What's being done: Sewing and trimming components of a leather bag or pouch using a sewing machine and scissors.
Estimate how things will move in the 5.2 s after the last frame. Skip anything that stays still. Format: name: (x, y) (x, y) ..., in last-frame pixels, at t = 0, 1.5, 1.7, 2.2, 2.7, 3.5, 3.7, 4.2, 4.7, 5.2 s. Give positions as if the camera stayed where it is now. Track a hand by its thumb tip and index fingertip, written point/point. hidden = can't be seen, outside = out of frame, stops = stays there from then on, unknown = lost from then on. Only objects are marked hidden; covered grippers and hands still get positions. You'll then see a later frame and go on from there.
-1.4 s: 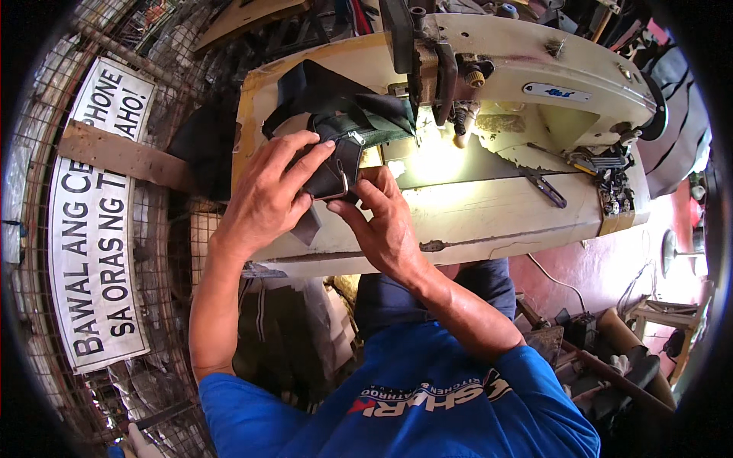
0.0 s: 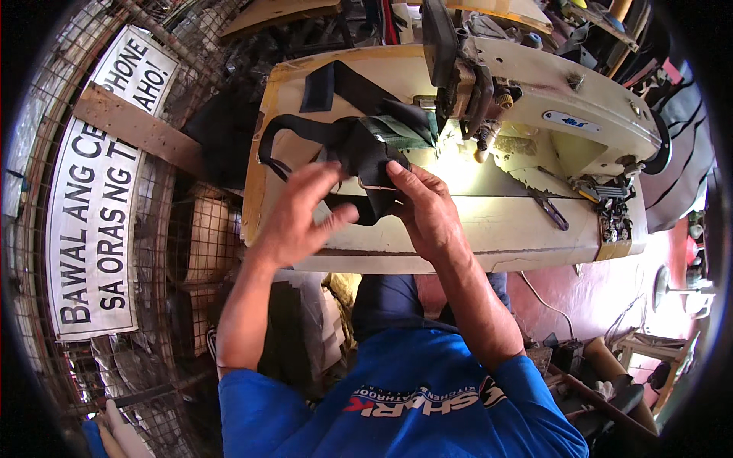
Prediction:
black leather pouch with straps: (361, 149) (352, 148) (365, 137) (374, 131) (364, 98) (365, 114) (362, 117) (368, 126) (368, 120) (360, 124)
left hand: (354, 207)/(344, 179) (351, 120)/(356, 122) (320, 74)/(322, 69) (369, 157)/(402, 108) (351, 48)/(356, 55) (329, 138)/(331, 138) (339, 156)/(340, 153) (350, 167)/(370, 155) (339, 122)/(339, 109) (333, 180)/(345, 143)
right hand: (396, 164)/(378, 172) (353, 202)/(356, 179) (390, 202)/(386, 185) (394, 155)/(388, 127) (345, 209)/(348, 181) (317, 223)/(316, 201) (293, 262)/(284, 235) (434, 246)/(444, 213) (439, 248)/(458, 210) (444, 240)/(476, 201)

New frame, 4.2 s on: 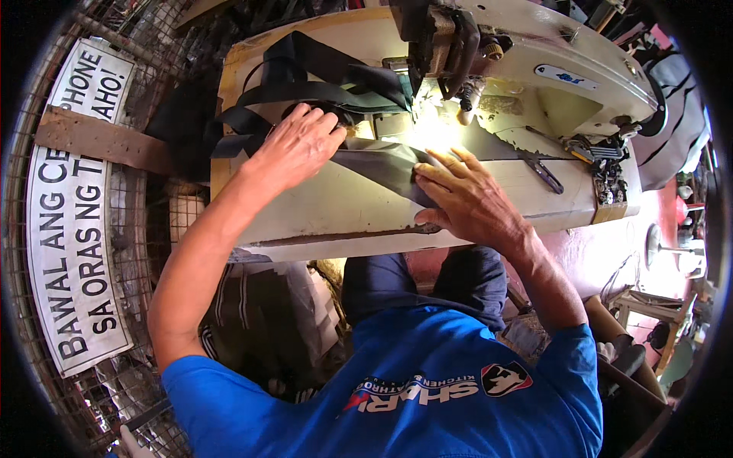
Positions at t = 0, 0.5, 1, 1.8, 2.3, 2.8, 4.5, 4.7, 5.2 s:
black leather pouch with straps: (332, 97) (331, 91) (322, 96) (323, 87) (337, 94) (355, 106) (342, 116) (342, 119) (339, 122)
left hand: (318, 144)/(338, 128) (299, 97)/(298, 83) (300, 161)/(307, 119) (263, 123)/(269, 113) (284, 106)/(287, 97) (436, 152)/(430, 143) (406, 138)/(395, 135) stops
right hand: (419, 221)/(427, 183) (425, 222)/(442, 179) (429, 213)/(461, 168) (446, 188)/(483, 156) (344, 213)/(377, 157) (306, 212)/(318, 179) (300, 224)/(312, 201) (301, 223)/(316, 199) (323, 230)/(324, 212)

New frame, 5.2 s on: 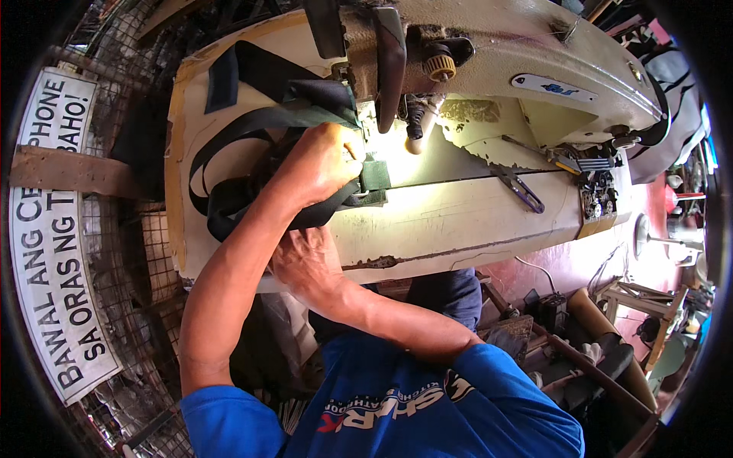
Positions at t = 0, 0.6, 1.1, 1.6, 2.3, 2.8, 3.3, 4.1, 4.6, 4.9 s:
black leather pouch with straps: (286, 143) (289, 145) (309, 149) (299, 159) (295, 159) (289, 166) (282, 134) (296, 135) stops
left hand: (360, 156)/(350, 154) (363, 166)/(355, 152) (297, 190)/(304, 156) (228, 105)/(229, 88) (81, 92)/(85, 76) (239, 333)/(268, 321) (356, 174)/(358, 152) (354, 172)/(364, 156) (361, 214)/(366, 172) (357, 208)/(366, 173)
right hand: (279, 259)/(280, 238) (382, 194)/(376, 171) (382, 196)/(377, 173) (388, 194)/(383, 172) (388, 195)/(383, 173) (382, 195)/(378, 174) (393, 198)/(384, 180) stops

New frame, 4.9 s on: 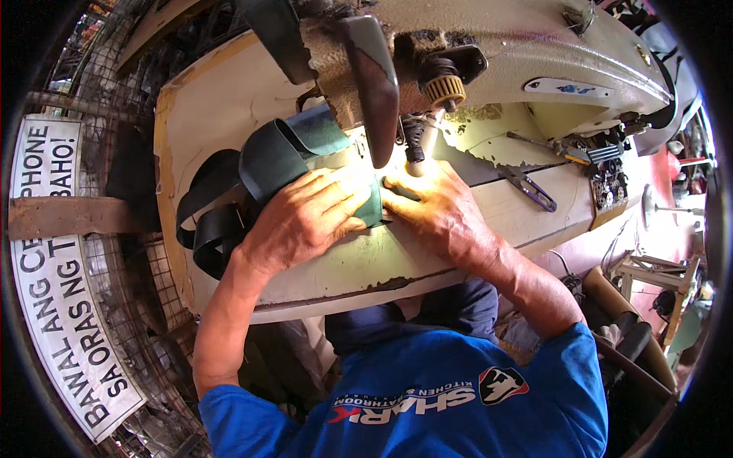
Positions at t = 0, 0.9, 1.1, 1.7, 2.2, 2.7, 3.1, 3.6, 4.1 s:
black leather pouch with straps: (286, 164) (284, 164) (285, 161) (286, 153) (284, 153) (285, 152) (284, 147) stops
left hand: (361, 229)/(366, 191) (358, 224)/(378, 195) (362, 231)/(376, 196) (361, 220)/(371, 184) (360, 218)/(369, 178) (359, 209)/(366, 174) (358, 202)/(364, 172) (358, 199)/(365, 169) (352, 194)/(365, 172)
right hand: (396, 218)/(384, 195) (406, 231)/(389, 206) (415, 236)/(390, 206) (411, 230)/(388, 201) (405, 219)/(387, 203) (406, 215)/(388, 197) (408, 210)/(387, 192) (403, 206)/(385, 190) (582, 167)/(600, 150)

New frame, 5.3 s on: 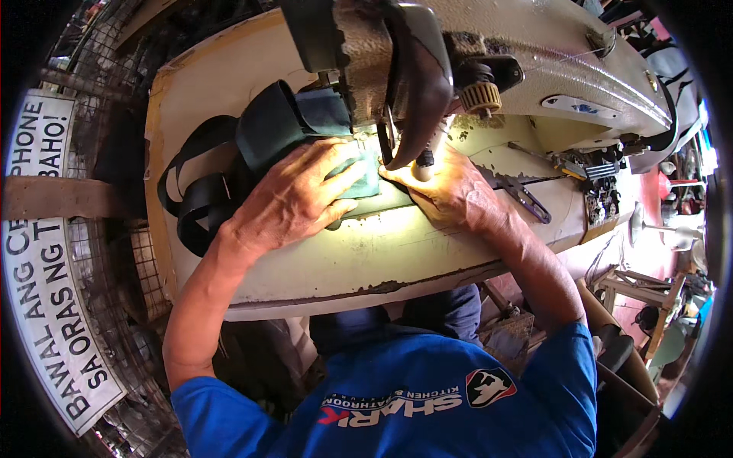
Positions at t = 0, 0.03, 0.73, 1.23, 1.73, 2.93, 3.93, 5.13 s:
black leather pouch with straps: (281, 135) (282, 136) (279, 136) (280, 138) (282, 132) (281, 113) (281, 109) (277, 98)
left hand: (348, 201)/(358, 171) (348, 202)/(359, 171) (346, 199)/(362, 169) (341, 202)/(357, 177) (344, 192)/(357, 170) (338, 184)/(356, 162) (337, 182)/(354, 156) (338, 156)/(351, 138)
right hand: (411, 189)/(391, 169) (410, 189)/(390, 169) (403, 209)/(386, 189) (396, 217)/(384, 187) (399, 205)/(385, 180) (395, 196)/(383, 164) (391, 188)/(405, 176) (574, 190)/(582, 172)

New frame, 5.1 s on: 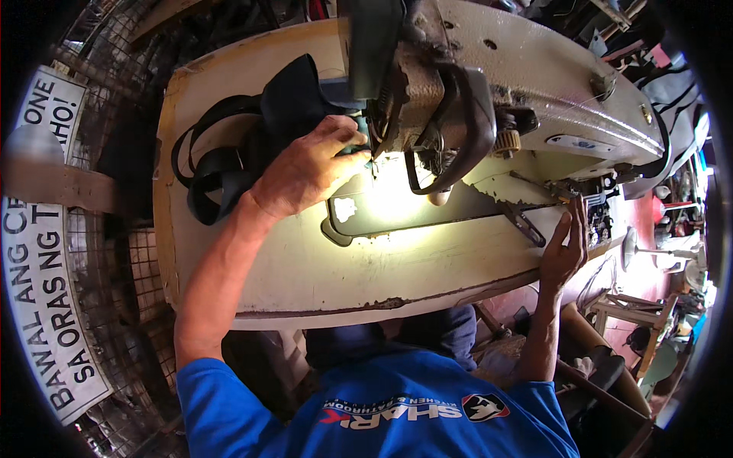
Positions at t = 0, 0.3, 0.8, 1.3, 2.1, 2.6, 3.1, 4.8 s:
black leather pouch with straps: (295, 114) (293, 114) (296, 112) (288, 109) (305, 250) (311, 209) (313, 225) (296, 255)
thread snip scissors: (523, 224) (523, 224) (523, 224) (523, 224) (523, 224) (523, 224) (523, 224) (509, 207)
left hand: (350, 176)/(364, 160) (351, 177)/(368, 160) (353, 170)/(369, 159) (328, 167)/(346, 121) (317, 182)/(305, 178) (310, 138)/(310, 115) (315, 142)/(324, 132) (292, 200)/(293, 168)
right hand: (569, 216)/(576, 199) (569, 216)/(575, 199) (614, 205)/(632, 190) (654, 142)/(651, 127) (636, 167)/(638, 163) (316, 265)/(329, 226) (373, 263)/(379, 224) (511, 228)/(509, 207)

